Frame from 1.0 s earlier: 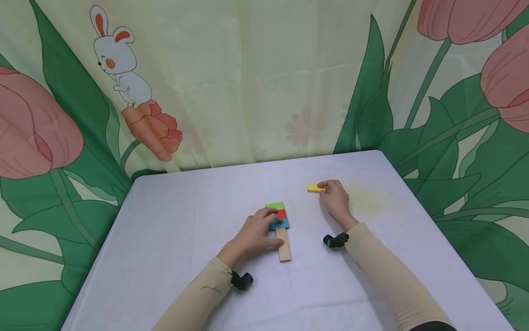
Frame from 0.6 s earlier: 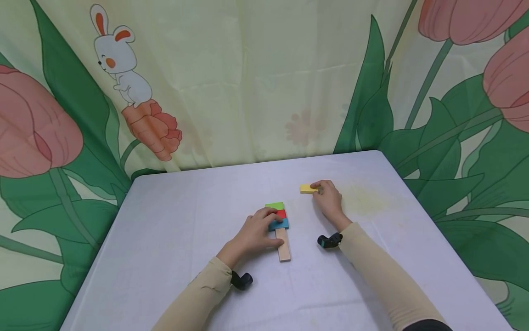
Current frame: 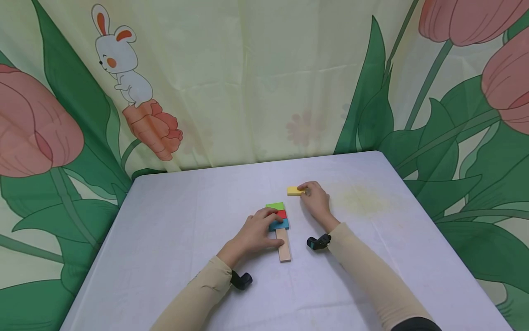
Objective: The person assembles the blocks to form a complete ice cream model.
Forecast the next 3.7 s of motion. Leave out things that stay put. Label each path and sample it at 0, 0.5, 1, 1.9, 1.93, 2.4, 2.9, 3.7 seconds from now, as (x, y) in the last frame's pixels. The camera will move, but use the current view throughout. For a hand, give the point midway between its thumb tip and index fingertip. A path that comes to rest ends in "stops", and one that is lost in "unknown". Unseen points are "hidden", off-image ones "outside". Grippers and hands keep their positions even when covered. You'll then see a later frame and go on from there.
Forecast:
yellow rectangular block: (295, 190) (286, 192) (279, 194) (273, 195) (273, 195) (274, 195) (274, 195) (274, 199)
left hand: (286, 233) (286, 233) (286, 234) (286, 234) (286, 233) (267, 198) (265, 193) (266, 198)
right hand: (304, 192) (293, 193) (286, 194) (281, 195) (282, 194) (289, 191) (288, 192) (287, 195)

